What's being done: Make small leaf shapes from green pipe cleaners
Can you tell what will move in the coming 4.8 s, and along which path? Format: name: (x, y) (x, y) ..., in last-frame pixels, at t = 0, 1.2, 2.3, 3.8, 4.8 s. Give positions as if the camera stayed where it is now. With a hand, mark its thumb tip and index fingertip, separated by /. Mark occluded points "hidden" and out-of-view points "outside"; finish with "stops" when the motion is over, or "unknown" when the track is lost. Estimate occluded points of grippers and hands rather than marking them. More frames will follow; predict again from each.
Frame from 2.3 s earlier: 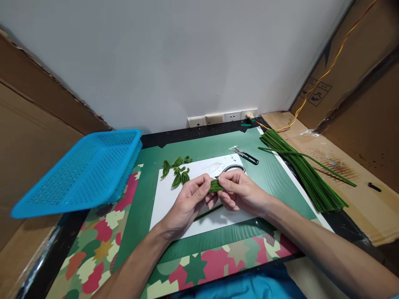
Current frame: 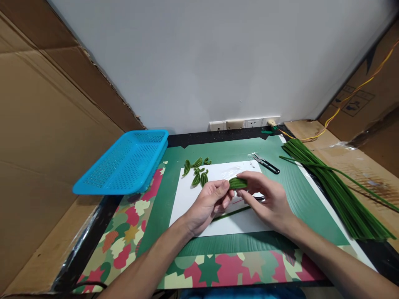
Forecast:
green pipe cleaner leaf: (238, 184) (235, 186) (235, 183) (231, 172) (239, 187)
left hand: (230, 179)/(233, 198) (234, 187)/(225, 193) (231, 192)/(229, 196) (224, 175)/(225, 188) (237, 191)/(235, 198)
right hand: (240, 193)/(238, 179) (239, 191)/(247, 202) (240, 180)/(250, 197) (245, 182)/(241, 180) (243, 190)/(241, 192)

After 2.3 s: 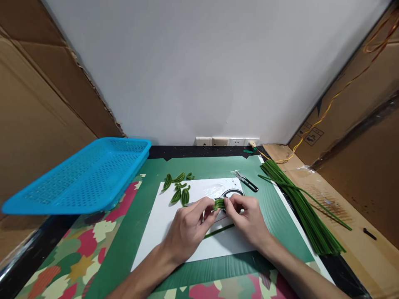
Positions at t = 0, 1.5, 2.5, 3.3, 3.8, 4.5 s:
green pipe cleaner leaf: (219, 203) (215, 192) (222, 209) (225, 209) (221, 207) (219, 212)
left hand: (215, 213)/(213, 218) (210, 195)/(209, 209) (222, 212)/(219, 220) (218, 208)/(216, 217) (214, 212)/(211, 218) (216, 222)/(205, 232)
right hand: (225, 201)/(233, 218) (229, 203)/(226, 200) (227, 211)/(224, 214) (226, 212)/(221, 209) (224, 210)/(222, 208) (228, 211)/(229, 221)

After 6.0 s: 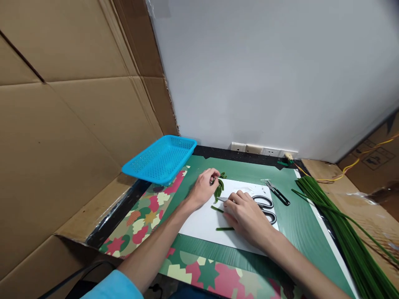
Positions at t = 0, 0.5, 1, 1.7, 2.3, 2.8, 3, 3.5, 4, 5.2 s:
short green pipe cleaner piece: (220, 210) (225, 208) (245, 187) (252, 189) (252, 190) (251, 188) (251, 188) (248, 190) (247, 193) (245, 193)
left hand: (215, 179)/(220, 178) (215, 177)/(219, 177) (240, 191)/(243, 192) (245, 194)/(244, 206) (247, 198)/(243, 204) (248, 197)/(242, 204) (246, 196)/(243, 201) (242, 195)/(242, 202) (242, 195)/(241, 200) (246, 195)/(241, 196)
right hand: (228, 211)/(227, 212) (234, 208)/(231, 212) (252, 193)/(250, 192) (249, 189)/(245, 188) (250, 189)/(246, 185) (247, 189)/(242, 185) (246, 190)/(240, 186) (243, 194)/(235, 194) (241, 198)/(243, 209) (239, 199)/(240, 211)

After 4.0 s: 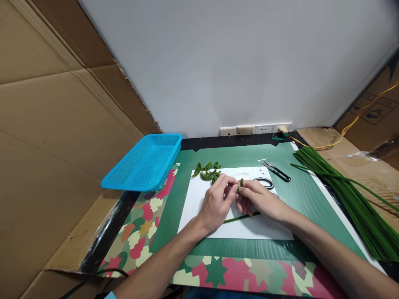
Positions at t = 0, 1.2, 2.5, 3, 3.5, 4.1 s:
left hand: (237, 186)/(237, 191) (241, 185)/(236, 186) (233, 178)/(232, 183) (237, 181)/(235, 188) (240, 183)/(237, 186) (239, 187)/(239, 187)
right hand: (236, 189)/(241, 200) (235, 190)/(238, 203) (236, 184)/(234, 175) (240, 187)/(233, 185) (241, 184)/(239, 187) (238, 182)/(241, 193)

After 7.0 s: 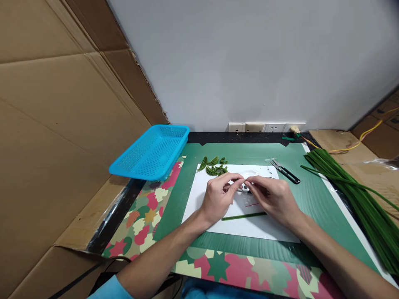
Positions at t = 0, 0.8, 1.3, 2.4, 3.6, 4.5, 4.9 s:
short green pipe cleaner piece: (244, 180) (243, 180) (242, 180) (240, 178) (243, 182) (248, 188) (247, 186)
left hand: (244, 180)/(246, 184) (250, 185)/(250, 181) (249, 182)/(250, 181) (244, 176)/(242, 183) (244, 180)/(241, 191) (248, 187)/(248, 197) (248, 186)/(249, 196)
right hand: (249, 184)/(245, 188) (251, 182)/(249, 187) (250, 182)/(249, 187) (249, 185)/(248, 179) (253, 188)/(245, 185) (251, 189)/(250, 191) (251, 187)/(249, 188)

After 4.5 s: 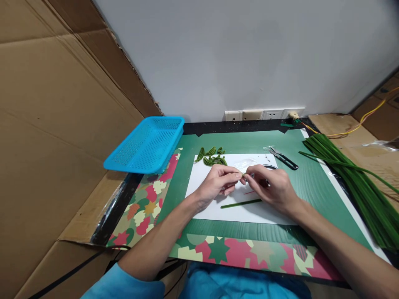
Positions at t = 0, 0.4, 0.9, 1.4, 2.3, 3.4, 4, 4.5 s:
left hand: (244, 175)/(245, 185) (244, 175)/(245, 184) (238, 179)/(242, 181) (241, 172)/(239, 182) (245, 183)/(244, 191) (242, 180)/(238, 191) (244, 183)/(240, 193) (245, 185)/(244, 193)
right hand: (248, 177)/(246, 179) (248, 175)/(245, 177) (239, 172)/(244, 179) (248, 179)/(243, 174) (248, 181)/(247, 187) (250, 184)/(242, 180) (248, 185)/(243, 183) (249, 186)/(244, 188)

